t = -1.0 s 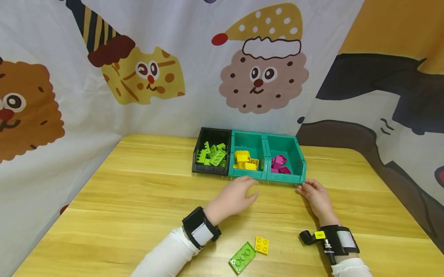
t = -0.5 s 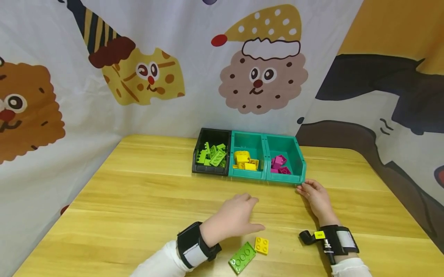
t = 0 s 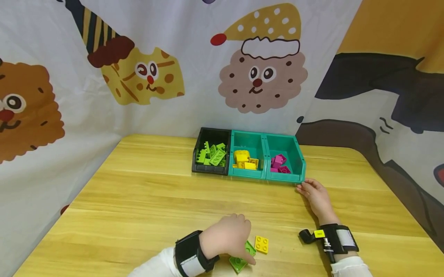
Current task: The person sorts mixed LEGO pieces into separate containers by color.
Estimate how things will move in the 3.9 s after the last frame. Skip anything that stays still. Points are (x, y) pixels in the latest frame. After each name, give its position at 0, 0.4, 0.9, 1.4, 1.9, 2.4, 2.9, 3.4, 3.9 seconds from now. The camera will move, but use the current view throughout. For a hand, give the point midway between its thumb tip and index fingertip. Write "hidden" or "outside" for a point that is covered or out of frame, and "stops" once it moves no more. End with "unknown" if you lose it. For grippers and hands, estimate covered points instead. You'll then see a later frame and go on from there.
flat green LEGO plate: (242, 259) (245, 257) (241, 222) (243, 206) (228, 169) (214, 152) stops
left hand: (253, 251) (249, 253) (236, 226) (243, 212) (230, 170) (213, 152) (213, 153) (214, 157) (217, 157)

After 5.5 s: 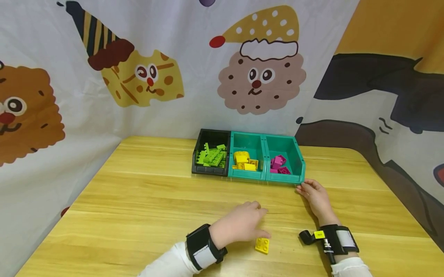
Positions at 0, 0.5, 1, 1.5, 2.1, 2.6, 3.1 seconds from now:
square yellow LEGO plate: (262, 245) (263, 246) (264, 247) (262, 247) (261, 230) (252, 181) (243, 161)
left hand: (272, 226) (274, 253) (268, 250) (266, 249) (265, 233) (257, 183) (246, 165)

